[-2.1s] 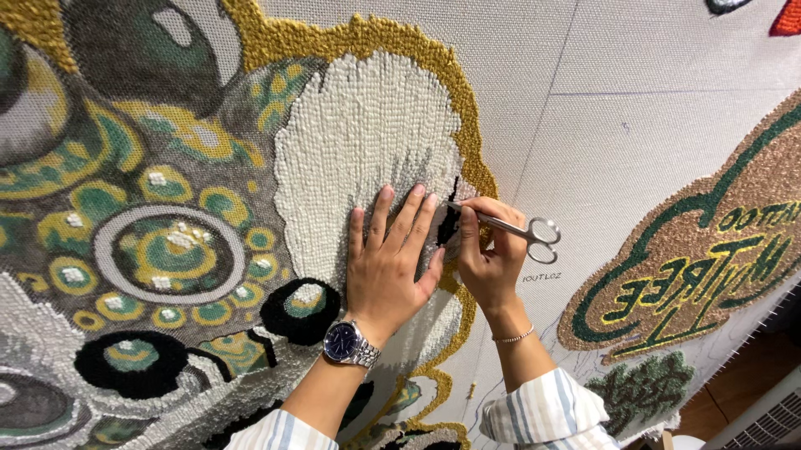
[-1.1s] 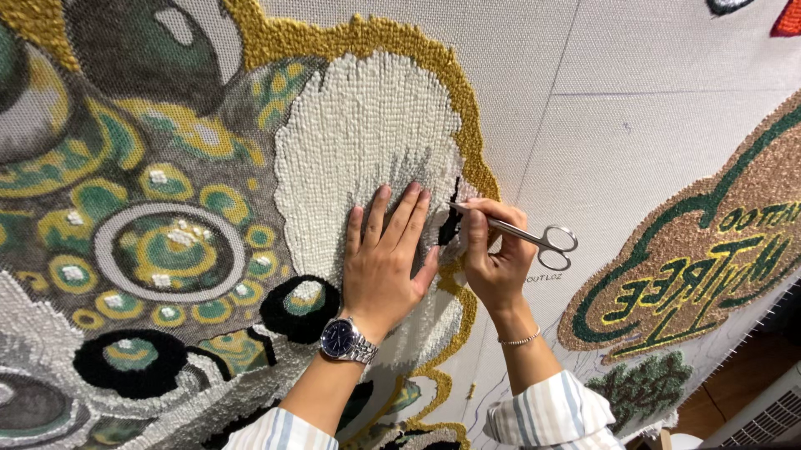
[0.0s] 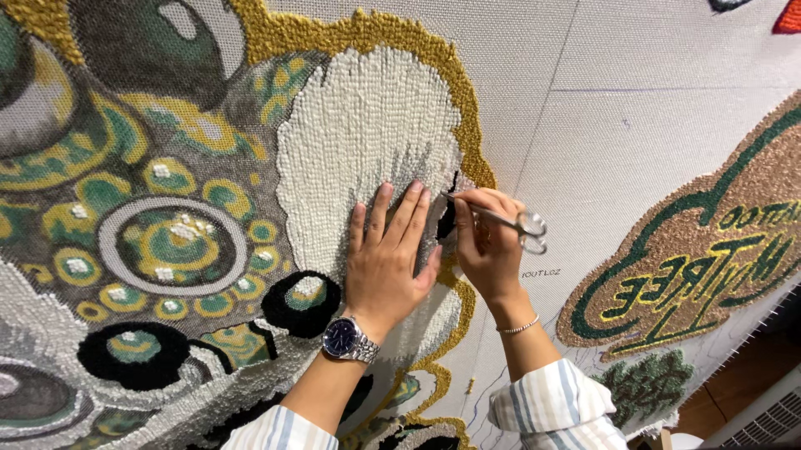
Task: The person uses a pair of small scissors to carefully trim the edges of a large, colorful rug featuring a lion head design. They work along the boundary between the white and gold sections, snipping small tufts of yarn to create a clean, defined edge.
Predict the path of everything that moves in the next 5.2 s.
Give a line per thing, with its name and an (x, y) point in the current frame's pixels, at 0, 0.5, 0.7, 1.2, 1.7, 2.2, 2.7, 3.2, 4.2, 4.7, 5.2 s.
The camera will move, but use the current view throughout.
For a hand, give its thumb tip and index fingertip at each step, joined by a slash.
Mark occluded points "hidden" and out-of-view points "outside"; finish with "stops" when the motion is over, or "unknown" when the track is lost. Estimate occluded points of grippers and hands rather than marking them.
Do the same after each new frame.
small silver scissors: (502, 220) (521, 224) (512, 218) (506, 219) (540, 212) (520, 195) (541, 204) (540, 207) (571, 196) stops
left hand: (439, 248)/(426, 194) (437, 251)/(426, 195) (436, 249)/(426, 194) (437, 247)/(430, 194) (454, 231)/(438, 205) (449, 230)/(444, 180) (453, 230)/(452, 184) (453, 231)/(446, 190) (473, 181)/(462, 172) stops
right hand: (457, 207)/(460, 199) (471, 207)/(470, 201) (465, 203)/(462, 198) (459, 205)/(460, 195) (486, 190)/(489, 179) (472, 183)/(473, 172) (490, 186)/(490, 179) (489, 188)/(489, 180) (525, 180)/(521, 175) stops

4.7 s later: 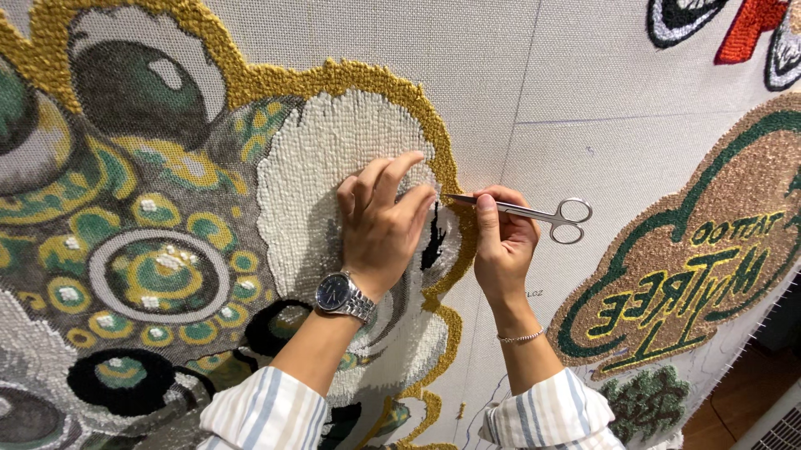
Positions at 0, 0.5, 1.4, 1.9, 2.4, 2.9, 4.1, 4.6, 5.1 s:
small silver scissors: (526, 212) (526, 213) (522, 221) (496, 213) (505, 221) (502, 220) (506, 225) (486, 214) (495, 218)
left hand: (436, 202)/(427, 193) (436, 206)/(427, 193) (439, 241)/(431, 187) (443, 244)/(430, 183) (443, 249)/(422, 184) (438, 247)/(425, 185) (433, 254)/(412, 188) stops
right hand: (485, 200)/(480, 194) (485, 200)/(480, 196) (476, 203)/(474, 194) (450, 196)/(454, 182) (456, 208)/(457, 197) (455, 204)/(456, 194) (458, 205)/(460, 194) (441, 200)/(444, 191) (447, 200)/(448, 194)

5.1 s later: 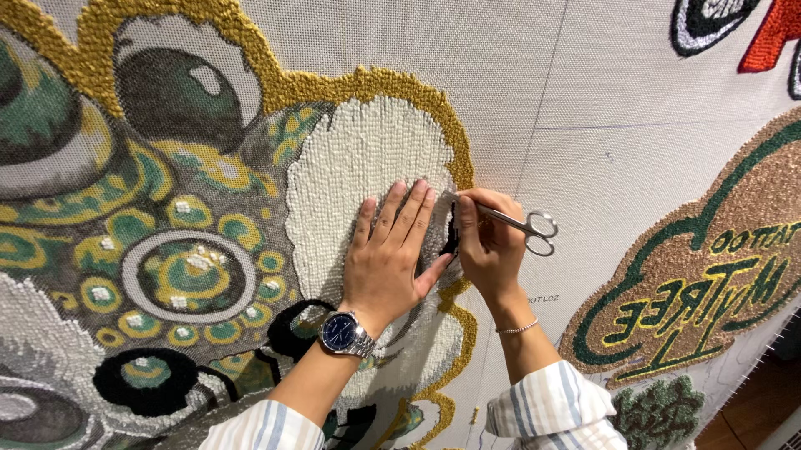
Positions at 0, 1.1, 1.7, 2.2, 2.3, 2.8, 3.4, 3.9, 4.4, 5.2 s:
small silver scissors: (508, 220) (528, 268) (510, 247) (513, 252) (503, 247) (506, 248) (516, 248) (493, 228) (499, 231) (510, 237)
left hand: (449, 256)/(430, 193) (460, 271)/(436, 197) (459, 266)/(442, 202) (455, 266)/(437, 202) (454, 262)/(433, 200) (448, 258)/(434, 199) stops
right hand: (462, 202)/(463, 196) (482, 253)/(482, 242) (468, 235)/(470, 226) (468, 234)/(470, 225) (461, 234)/(465, 223) (461, 230)/(463, 222) (468, 228)/(469, 219) (453, 215)/(457, 207) (457, 215)/(460, 209) (466, 218)/(468, 210)

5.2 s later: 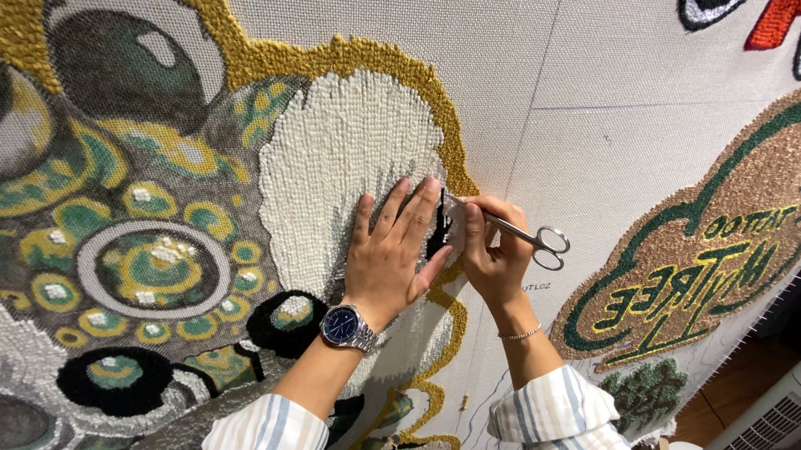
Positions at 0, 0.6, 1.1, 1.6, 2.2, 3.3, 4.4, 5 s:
small silver scissors: (516, 231) (514, 227) (526, 240) (514, 249) (508, 247) (507, 280) (504, 274) (498, 267)
left hand: (450, 249)/(434, 188) (450, 248)/(435, 187) (454, 253)/(443, 191) (455, 255)/(443, 191) (452, 260)/(444, 196) stops
right hand: (468, 210)/(471, 201) (467, 206)/(468, 201) (477, 220)/(482, 210) (470, 229)/(473, 221) (463, 229)/(467, 221) (466, 260)/(466, 252) (460, 255)/(462, 249) (457, 250)/(460, 242)

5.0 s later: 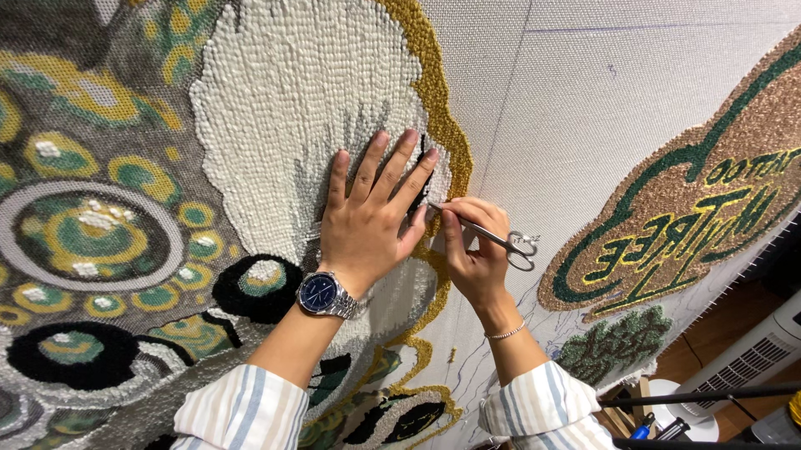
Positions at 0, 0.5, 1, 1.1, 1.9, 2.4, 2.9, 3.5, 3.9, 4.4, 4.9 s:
small silver scissors: (489, 234) (486, 232) (495, 236) (500, 241) (498, 235) (497, 237) (497, 235) (520, 239) (521, 227) (518, 222) (497, 214)
right hand: (444, 215)/(447, 206) (441, 215)/(446, 206) (450, 217)/(453, 209) (455, 219)/(456, 212) (449, 216)/(452, 209) (450, 216)/(452, 209) (451, 214)/(453, 207) (471, 214)/(472, 206) (475, 201)/(479, 191) (469, 198)/(473, 189) (454, 196)/(457, 185)

